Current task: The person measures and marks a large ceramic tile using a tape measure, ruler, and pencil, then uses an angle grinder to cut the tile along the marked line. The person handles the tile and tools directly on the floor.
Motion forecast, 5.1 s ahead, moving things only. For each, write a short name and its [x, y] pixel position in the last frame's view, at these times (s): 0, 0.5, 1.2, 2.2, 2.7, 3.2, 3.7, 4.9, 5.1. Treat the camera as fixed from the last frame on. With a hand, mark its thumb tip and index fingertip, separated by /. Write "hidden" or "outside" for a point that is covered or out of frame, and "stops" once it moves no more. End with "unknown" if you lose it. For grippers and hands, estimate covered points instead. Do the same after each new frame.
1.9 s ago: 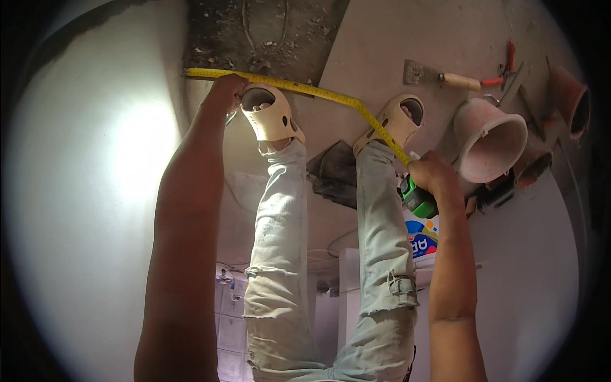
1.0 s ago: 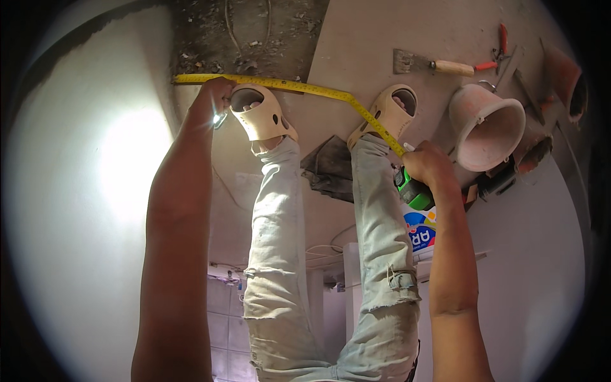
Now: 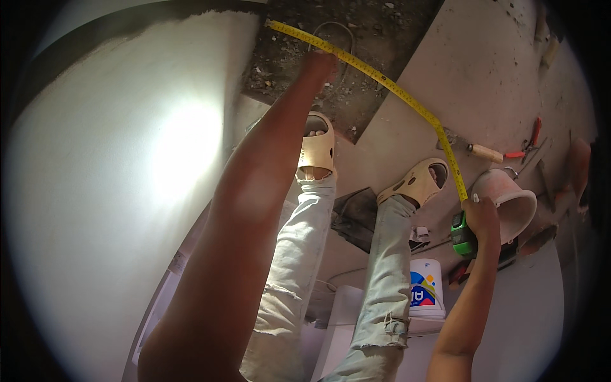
green tape measure with yellow blade: [463, 235] [457, 226] [459, 231] [302, 328] [316, 348] [315, 342] [285, 335] [328, 345] [329, 341]
black marker with white cap: [475, 199] [469, 190] [474, 197] [338, 340] [356, 340] [343, 333] [326, 324] [401, 315] [369, 313]
long metal ruler: hidden hidden hidden [432, 335] [432, 335] [432, 335] [432, 335] [429, 321] [394, 319]
left hand: [333, 58]/[336, 59] [323, 49]/[323, 48] [330, 55]/[331, 54] [329, 308]/[326, 309] [339, 339]/[332, 336] [330, 332]/[326, 326] [305, 328]/[297, 321] [338, 340]/[336, 336] [340, 337]/[338, 332]
right hand: [467, 201]/[474, 207] [463, 192]/[469, 200] [463, 199]/[470, 207] [350, 337]/[354, 325] [353, 338]/[348, 337] [327, 338]/[320, 326] [322, 328]/[317, 324] [400, 314]/[406, 314] [367, 312]/[375, 312]

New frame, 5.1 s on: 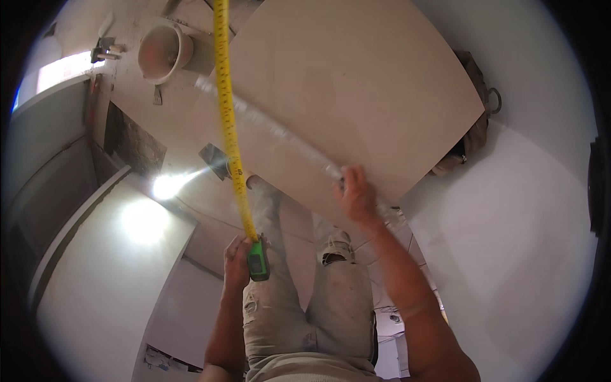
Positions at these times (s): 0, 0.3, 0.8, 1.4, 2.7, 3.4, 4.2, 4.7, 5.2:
green tape measure with yellow blade: [257, 260] [269, 256] [309, 276] [309, 273] [320, 182] [321, 180] [314, 187] stops
black marker with white cap: [342, 181] [328, 201] [364, 171] [356, 136] [385, 86] [397, 111] [392, 92] [389, 65] [393, 63]
long metal ruler: [291, 141] [277, 166] [265, 167] stops
left hand: [247, 240]/[258, 239] [260, 235]/[268, 234] [310, 262]/[314, 259] [308, 257]/[311, 258] [318, 162]/[315, 162] [318, 159]/[315, 158] [312, 166]/[310, 166] [308, 154]/[304, 161] [310, 154]/[306, 161]
right hand: [336, 184]/[343, 170] [320, 206]/[328, 192] [357, 172]/[358, 166] [346, 141]/[350, 123] [370, 85]/[378, 98] [408, 89]/[391, 104] [383, 83]/[384, 87] [373, 72]/[379, 82] [376, 73]/[384, 79]

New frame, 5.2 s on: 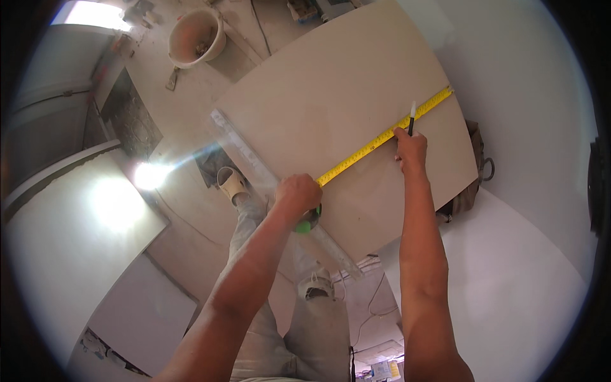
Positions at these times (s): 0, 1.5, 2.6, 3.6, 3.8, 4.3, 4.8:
green tape measure with yellow blade: [307, 220] [305, 209] [336, 248] [170, 260] [211, 287] [272, 269] [288, 225]
left hand: [315, 187]/[306, 193] [309, 187]/[306, 185] [234, 266]/[243, 271] [172, 233]/[183, 244] [197, 279]/[205, 285] [214, 273]/[217, 270] [222, 261]/[221, 252]
right hand: [394, 127]/[398, 135] [391, 124]/[396, 140] [279, 172]/[290, 183] [257, 211]/[274, 213] [275, 229]/[288, 228] [322, 283]/[326, 278] [324, 303]/[326, 300]

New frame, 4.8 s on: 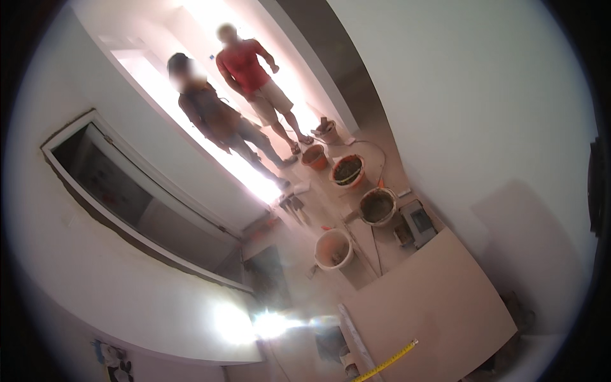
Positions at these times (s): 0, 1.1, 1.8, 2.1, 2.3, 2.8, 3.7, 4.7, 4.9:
green tape measure with yellow blade: [363, 376] [296, 326] outside outside [365, 381] [375, 375] stops
black marker with white cap: hidden hidden outside [444, 352] [465, 325] [469, 306] [440, 311] [431, 317] [431, 317]
left hand: outside/[308, 379] [307, 304]/[315, 316] outside outside [383, 364]/[374, 370] [390, 351]/[380, 359] stops
right hand: outside outside outside [432, 352]/[430, 361] [454, 324]/[453, 330] [458, 310]/[460, 316] [430, 312]/[432, 319] [421, 326]/[423, 326] [421, 327]/[423, 327]

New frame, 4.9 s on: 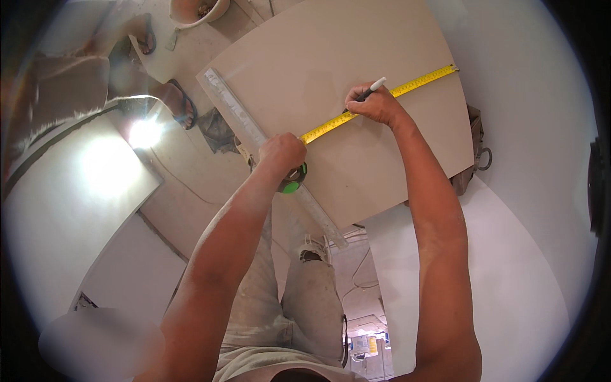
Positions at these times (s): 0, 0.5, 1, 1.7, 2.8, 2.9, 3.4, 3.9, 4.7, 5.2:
green tape measure with yellow blade: [292, 178] [292, 178] [297, 193] [272, 256] [201, 277] [194, 280] [201, 272] [278, 268] [330, 260] [338, 250]
black marker with white cap: [366, 94] [364, 94] [429, 131] [315, 249] [288, 256] [287, 256] [320, 235] [410, 210] [434, 179] [435, 164]
left hand: [298, 142]/[292, 149] [298, 142]/[291, 150] [305, 165]/[297, 170] [285, 226]/[284, 242] [222, 263]/[222, 266] [215, 265]/[214, 267] [217, 253]/[217, 256] [303, 245]/[294, 251] [346, 220]/[332, 229] [348, 217]/[338, 223]
right hand: [351, 106]/[352, 106] [349, 105]/[351, 106] [416, 120]/[405, 126] [315, 251]/[320, 248] [283, 264]/[292, 260] [282, 264]/[292, 261] [305, 229]/[298, 234] [397, 201]/[392, 209] [426, 175]/[423, 185] [434, 152]/[424, 167]

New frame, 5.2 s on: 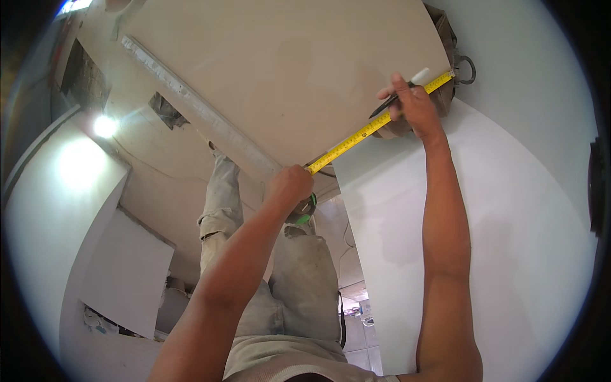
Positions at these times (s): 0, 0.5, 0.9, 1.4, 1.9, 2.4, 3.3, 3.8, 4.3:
green tape measure with yellow blade: [302, 210] [300, 205] [298, 205] [298, 204] [299, 204] [300, 204] [300, 204] [280, 210] [205, 207]
black marker with white cap: [397, 95] [379, 102] [378, 102] [370, 110] [363, 116] [362, 118] [372, 104] [441, 141] [303, 191]
left hand: [307, 171]/[298, 180] [301, 174]/[297, 177] [305, 168]/[295, 175] [301, 172]/[296, 174] [301, 173]/[297, 174] [301, 173]/[296, 174] [301, 173]/[296, 174] [304, 180]/[295, 191] [213, 181]/[214, 180]
right hand: [392, 79]/[385, 101] [366, 109]/[366, 114] [366, 111]/[365, 115] [358, 122]/[355, 122] [352, 127]/[349, 125] [352, 127]/[351, 127] [357, 107]/[353, 111] [451, 125]/[435, 134] [293, 199]/[308, 184]

